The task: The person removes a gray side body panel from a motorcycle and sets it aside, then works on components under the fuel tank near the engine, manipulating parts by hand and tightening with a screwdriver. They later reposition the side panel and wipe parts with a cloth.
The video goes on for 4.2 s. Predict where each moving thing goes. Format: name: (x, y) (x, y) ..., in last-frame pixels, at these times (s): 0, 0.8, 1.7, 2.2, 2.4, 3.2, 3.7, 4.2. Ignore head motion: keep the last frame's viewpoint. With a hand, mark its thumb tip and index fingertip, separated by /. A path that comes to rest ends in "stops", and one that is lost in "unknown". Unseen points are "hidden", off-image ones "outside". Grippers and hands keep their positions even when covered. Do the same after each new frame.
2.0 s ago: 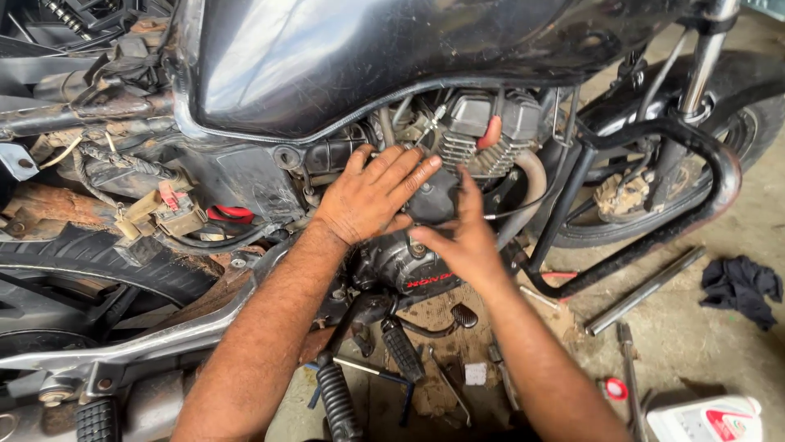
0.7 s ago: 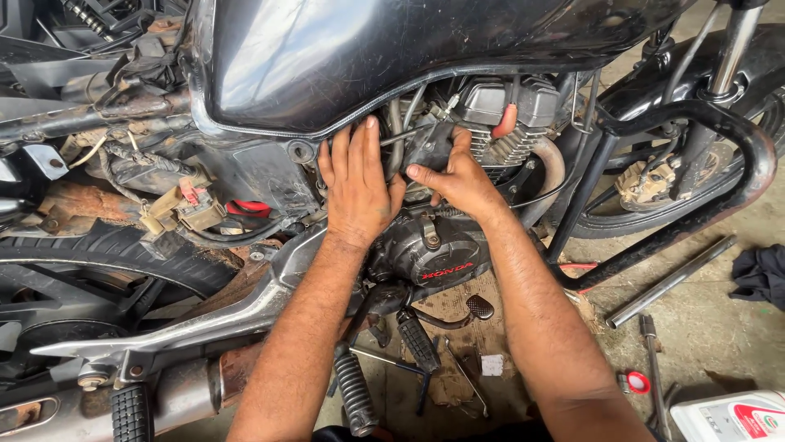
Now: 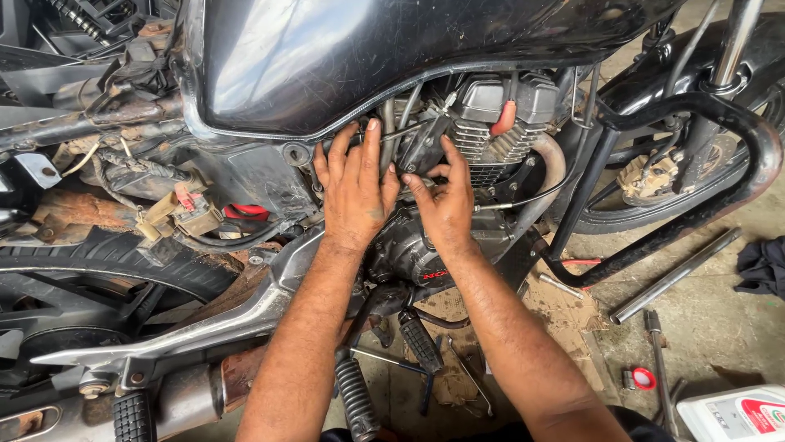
carburetor with dark gray cover: (422, 147) (423, 146) (426, 143) (424, 141) (426, 139) (428, 137) (421, 136) (388, 133)
left hand: (393, 168)/(374, 121) (383, 175)/(370, 122) (393, 167)/(384, 112) (390, 167)/(392, 118) (394, 171)/(394, 118) (401, 161)/(406, 120) (396, 167)/(409, 120) (393, 168)/(398, 120)
right hand: (407, 178)/(444, 137) (409, 170)/(446, 136) (404, 169)/(449, 143) (408, 168)/(443, 129) (409, 170)/(443, 127) (408, 174)/(423, 151) (411, 173)/(416, 160) (407, 174)/(415, 159)

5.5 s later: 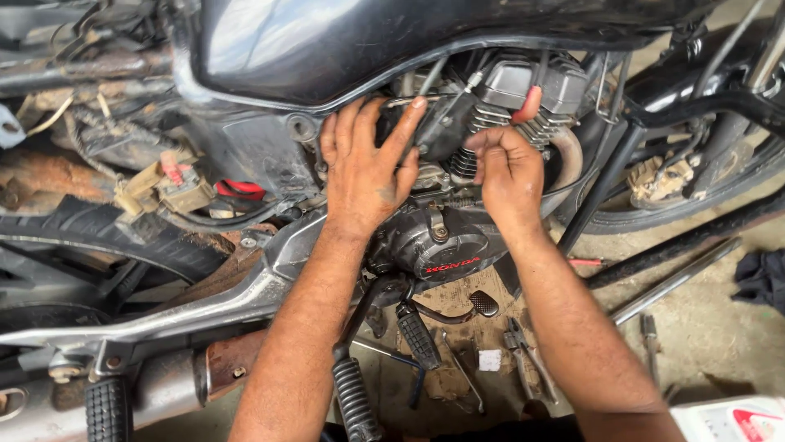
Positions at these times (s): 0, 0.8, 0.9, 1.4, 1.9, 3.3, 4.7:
left hand: (416, 156)/(423, 101) (417, 143)/(405, 95) (417, 143)/(403, 96) (408, 150)/(419, 115) (423, 157)/(415, 118) (404, 162)/(406, 113) (424, 154)/(418, 99)
right hand: (477, 152)/(465, 145) (413, 163)/(474, 121) (411, 163)/(473, 125) (418, 167)/(474, 126) (420, 180)/(470, 128) (414, 178)/(461, 130) (429, 172)/(477, 108)

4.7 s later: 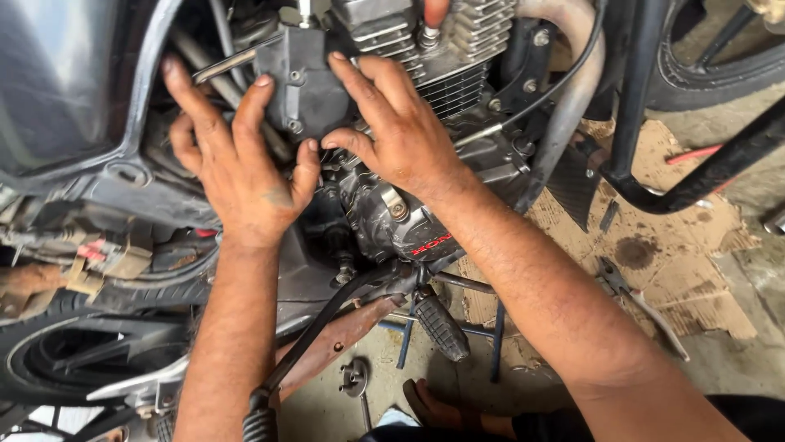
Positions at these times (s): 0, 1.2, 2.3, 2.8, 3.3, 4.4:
carburetor with dark gray cover: (304, 83) (310, 82) (321, 84) (320, 82) (320, 81) (320, 91)
left hand: (311, 135)/(256, 80) (318, 134)/(257, 78) (321, 133)/(262, 65) (323, 135)/(260, 75) (324, 133)/(263, 77) (322, 153)/(270, 106)
right hand: (324, 154)/(335, 55) (325, 145)/(339, 58) (328, 146)/(351, 53) (329, 145)/(352, 56) (327, 148)/(351, 56) (327, 159)/(351, 66)

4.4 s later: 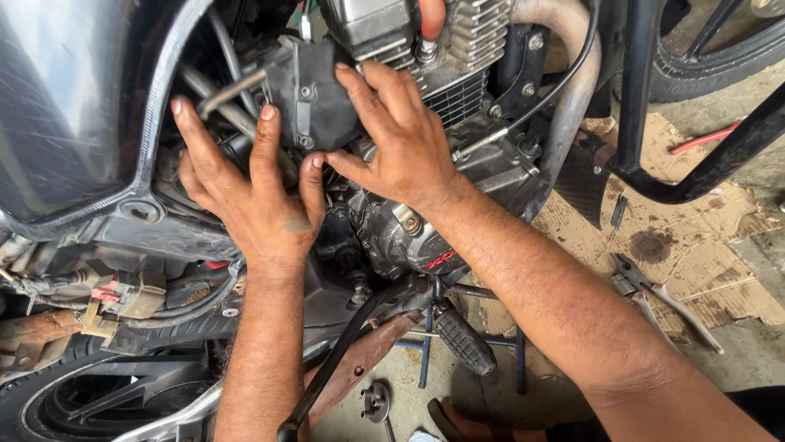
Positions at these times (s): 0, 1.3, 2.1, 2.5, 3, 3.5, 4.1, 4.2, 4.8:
carburetor with dark gray cover: (314, 96) (325, 136) (327, 130) (330, 141) (333, 151) (336, 139) (333, 134) (328, 128) (329, 105)
left hand: (320, 156)/(266, 113) (331, 175)/(279, 137) (330, 172)/(283, 132) (322, 175)/(292, 153) (325, 183)/(295, 167) (333, 186)/(301, 148) (332, 189)/(293, 130) (328, 183)/(286, 120) (338, 157)/(279, 105)
right hand: (324, 163)/(343, 68) (340, 182)/(354, 108) (335, 174)/(355, 104) (340, 173)/(358, 113) (340, 181)/(363, 127) (340, 187)/(360, 118) (343, 185)/(357, 107) (341, 180)/(354, 97) (342, 171)/(357, 82)

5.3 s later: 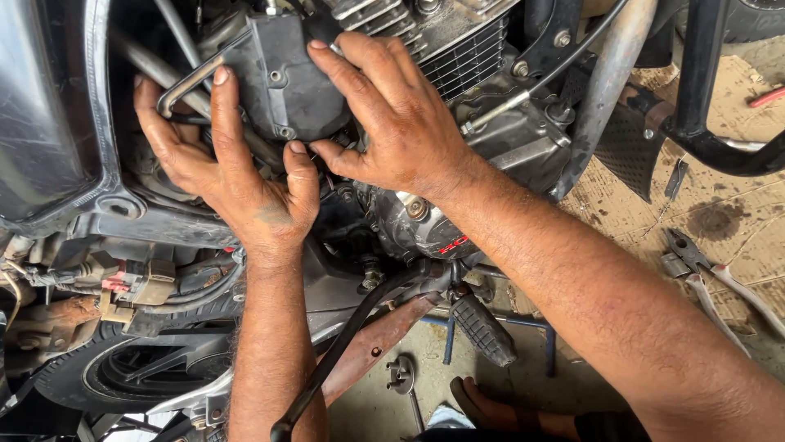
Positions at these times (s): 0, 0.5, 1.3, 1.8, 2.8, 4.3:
left hand: (296, 139)/(223, 82) (282, 137)/(223, 90) (299, 134)/(220, 74) (299, 135)/(216, 72) (285, 145)/(255, 79) (302, 136)/(237, 90)
right hand: (320, 153)/(318, 51) (320, 144)/(322, 50) (324, 137)/(320, 36) (323, 136)/(323, 34) (329, 130)/(324, 48) (322, 140)/(328, 41)

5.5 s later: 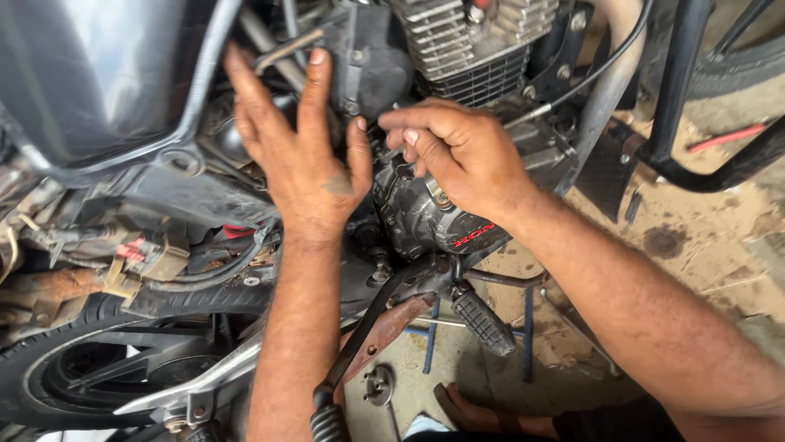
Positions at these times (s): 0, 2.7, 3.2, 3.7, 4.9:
carburetor with dark gray cover: (369, 64) hidden (333, 73) (328, 83) (335, 79)
long screwdriver with purple and black handle: hidden hidden hidden outside (483, 250)
right hand: (410, 132)/(392, 116) (742, 393)/(758, 401) unknown

